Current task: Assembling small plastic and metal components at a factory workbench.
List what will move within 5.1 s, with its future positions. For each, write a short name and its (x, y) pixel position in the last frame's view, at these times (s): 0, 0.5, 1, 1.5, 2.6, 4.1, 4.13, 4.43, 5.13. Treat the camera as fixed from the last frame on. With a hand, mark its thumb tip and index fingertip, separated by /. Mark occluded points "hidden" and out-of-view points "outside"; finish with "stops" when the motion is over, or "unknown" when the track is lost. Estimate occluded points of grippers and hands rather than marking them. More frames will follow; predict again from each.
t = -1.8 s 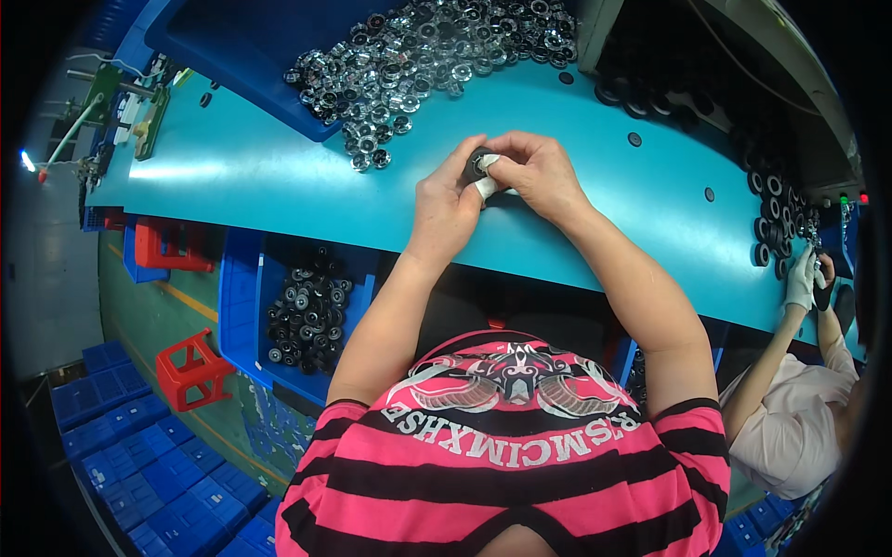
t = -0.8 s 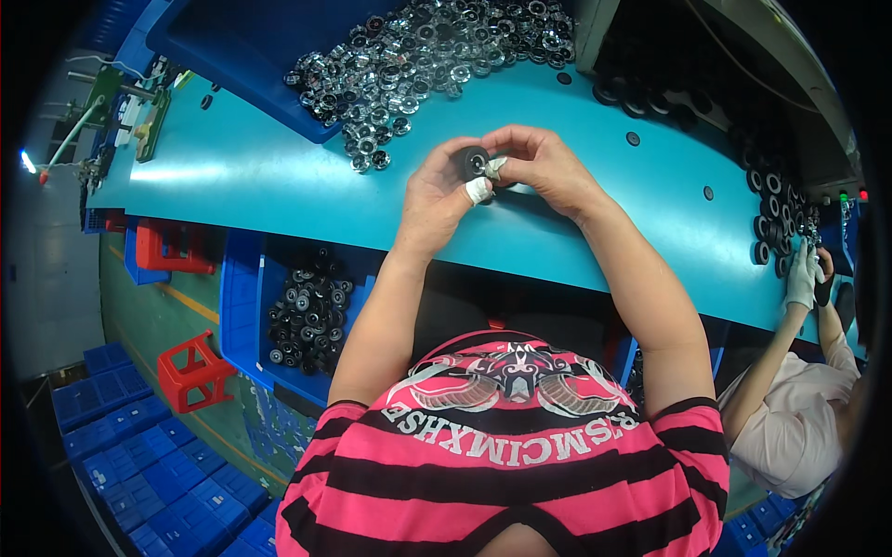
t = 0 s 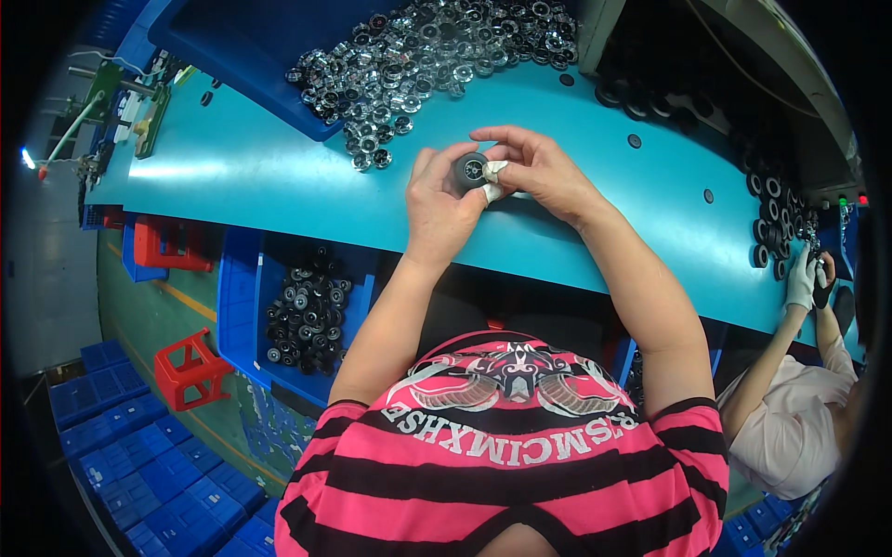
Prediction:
black wheel with chrome hub: (471, 170) (360, 230) hidden hidden hidden hidden hidden hidden hidden
black rubber tire: hidden hidden (665, 102) (388, 208) (446, 177) (468, 153) stops
chrome wheel hub: hidden hidden hidden hidden (523, 125) (488, 149) (489, 149) (474, 153) (466, 161)
left hand: (496, 189)/(478, 150) (385, 238)/(361, 206) (321, 267)/(306, 243) (354, 200)/(397, 175) (474, 191)/(467, 147) (481, 176)/(468, 135) (481, 176)/(468, 135) (484, 179)/(471, 133) (472, 164)/(465, 131)
right hand: (494, 173)/(473, 142) (578, 107)/(570, 93) (646, 108)/(660, 81) (414, 180)/(396, 133) (525, 137)/(517, 118) (495, 170)/(488, 138) (495, 170)/(488, 137) (488, 169)/(474, 144) (481, 177)/(472, 147)

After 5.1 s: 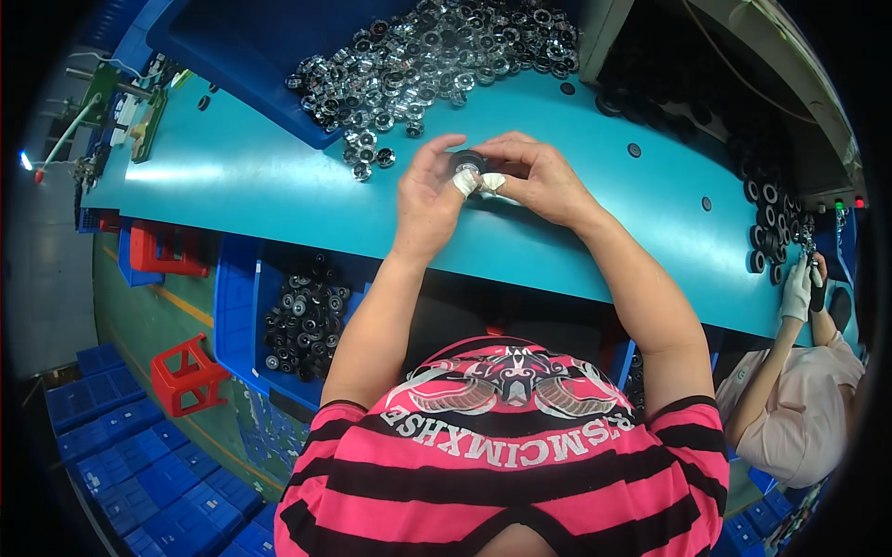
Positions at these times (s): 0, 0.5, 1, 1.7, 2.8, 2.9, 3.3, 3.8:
chrome wheel hub: (468, 171) (472, 169) (465, 162) (464, 162) (483, 162) stops
right hand: (483, 187)/(474, 156) (486, 181)/(478, 151) (483, 172)/(473, 151) (485, 180)/(472, 152) (490, 165)/(482, 152) (486, 164)/(481, 151) stops

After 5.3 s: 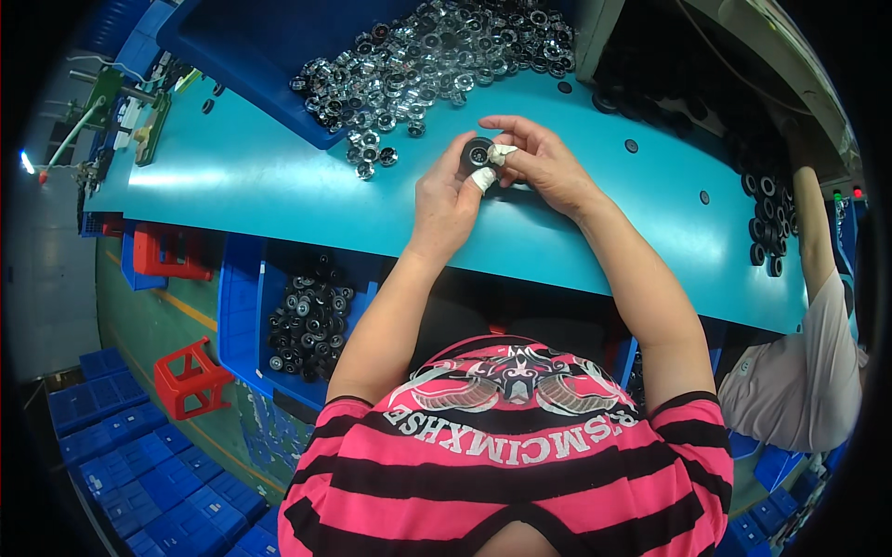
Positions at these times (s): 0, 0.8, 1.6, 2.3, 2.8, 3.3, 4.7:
black rubber tire: (478, 153) (473, 167) (335, 243) hidden hidden hidden hidden
chrome wheel hub: (478, 155) (473, 167) (335, 243) hidden hidden hidden hidden
black rubber tire: hidden hidden hidden (595, 124) (402, 230) (412, 222) (472, 181)
chrome wheel hub: (415, 128) (415, 128) (415, 128) (415, 128) (415, 128) (444, 135) (488, 169)
left hand: (485, 175)/(476, 137) (493, 182)/(475, 149) (339, 240)/(311, 218) (442, 223)/(445, 193) (362, 220)/(403, 197) (371, 219)/(411, 188) (496, 199)/(473, 158)
right hand: (494, 153)/(480, 128) (497, 158)/(481, 150) (563, 121)/(559, 112) (597, 146)/(611, 92) (425, 152)/(411, 122) (441, 150)/(432, 128) (488, 185)/(475, 160)

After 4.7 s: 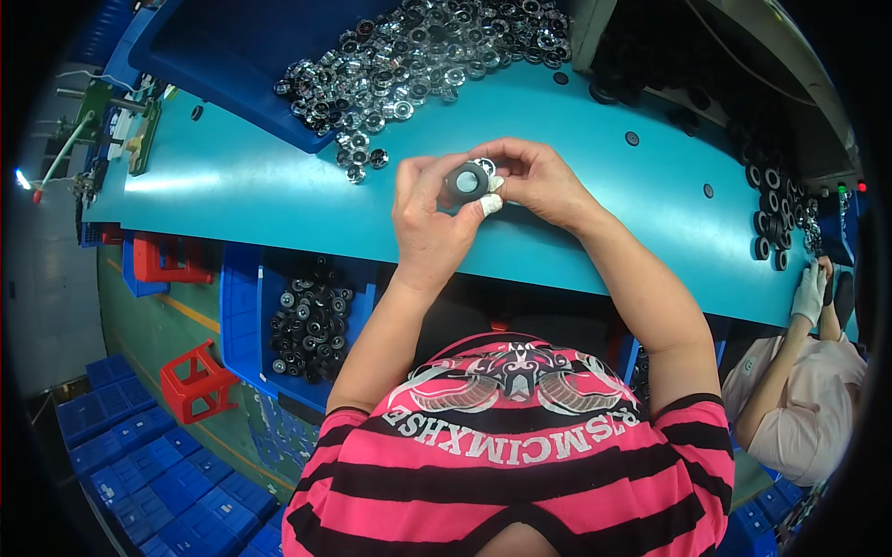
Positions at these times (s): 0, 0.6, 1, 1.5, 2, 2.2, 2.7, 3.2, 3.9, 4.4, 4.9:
black rubber tire: (467, 182) (460, 177) (461, 163) (462, 161) (467, 163) (468, 163) (462, 167) (463, 163) (469, 140) (477, 145) (494, 146)
chrome wheel hub: (484, 168) (492, 159) (495, 146) (494, 144) (484, 166) (483, 166) (462, 170) (463, 167) (468, 142) (479, 147) (494, 148)
left hand: (493, 200)/(467, 158) (476, 192)/(459, 155) (442, 159)/(469, 143) (427, 152)/(471, 142) (458, 165)/(473, 140) (461, 167)/(471, 141) (460, 166)/(469, 152) (459, 161)/(470, 143) (470, 135)/(472, 118) (487, 146)/(486, 127) (497, 158)/(495, 117)
right hand: (484, 185)/(469, 160) (495, 179)/(480, 149) (501, 162)/(484, 134) (502, 159)/(486, 129) (495, 177)/(485, 154) (494, 176)/(488, 154) (482, 182)/(475, 148) (479, 178)/(473, 156) (489, 159)/(481, 134) (510, 161)/(490, 135) (518, 156)/(502, 138)

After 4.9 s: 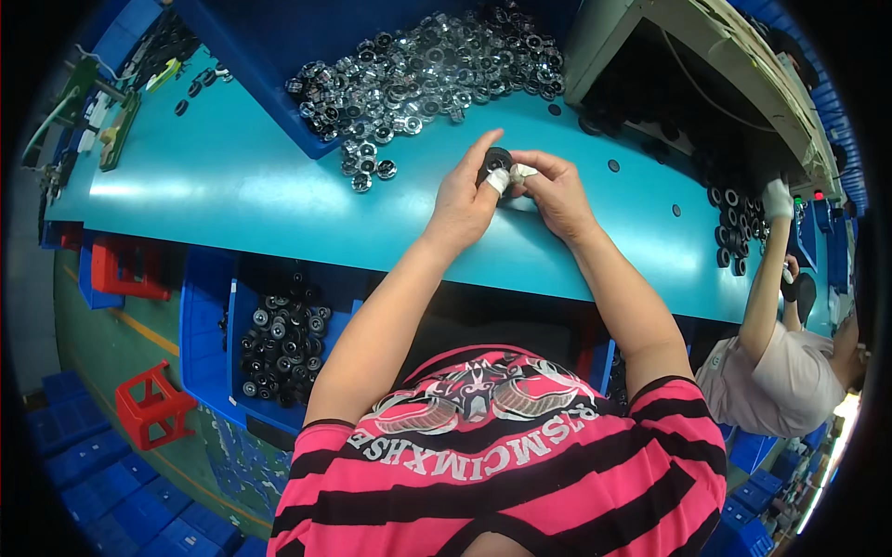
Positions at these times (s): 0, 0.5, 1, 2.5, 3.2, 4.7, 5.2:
black rubber tire: (496, 166) (494, 163) (502, 170) (500, 170) (395, 216) hidden hidden
chrome wheel hub: (496, 167) (495, 163) (507, 172) (501, 170) (396, 216) hidden hidden
black rubber tire: hidden hidden hidden hidden hidden (361, 321) (441, 250)
chrome wheel hub: hidden hidden hidden hidden hidden (422, 178) (495, 212)
left hand: (500, 176)/(501, 139) (498, 182)/(494, 141) (508, 183)/(506, 149) (517, 192)/(507, 154) (423, 220)/(393, 199) (321, 310)/(360, 300) (399, 241)/(443, 218)
right hand: (518, 176)/(503, 159) (510, 173)/(493, 158) (513, 170)/(496, 162) (515, 167)/(500, 146) (540, 163)/(536, 150) (413, 191)/(414, 175) (502, 231)/(485, 199)

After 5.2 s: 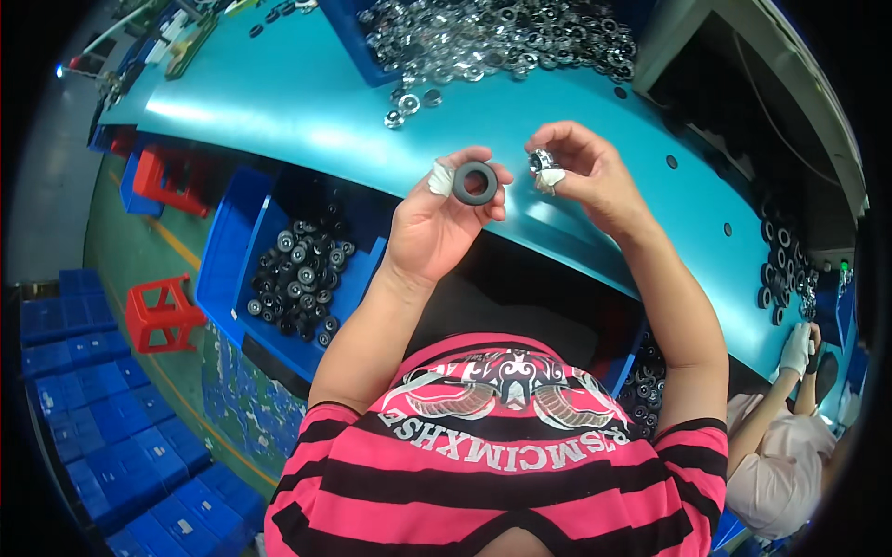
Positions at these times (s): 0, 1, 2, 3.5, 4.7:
black rubber tire: (475, 182) (513, 133) (525, 138) (533, 144) (525, 140)
chrome wheel hub: (541, 162) (555, 137) (543, 143) (532, 148) (527, 144)
left hand: (433, 161)/(484, 151) (482, 107)/(509, 122) (515, 130)/(528, 122) (543, 148)/(543, 131) (527, 143)/(535, 125)
right hand: (544, 181)/(533, 147) (562, 151)/(570, 142) (541, 159)/(543, 132) (547, 158)/(542, 138) (540, 158)/(538, 138)

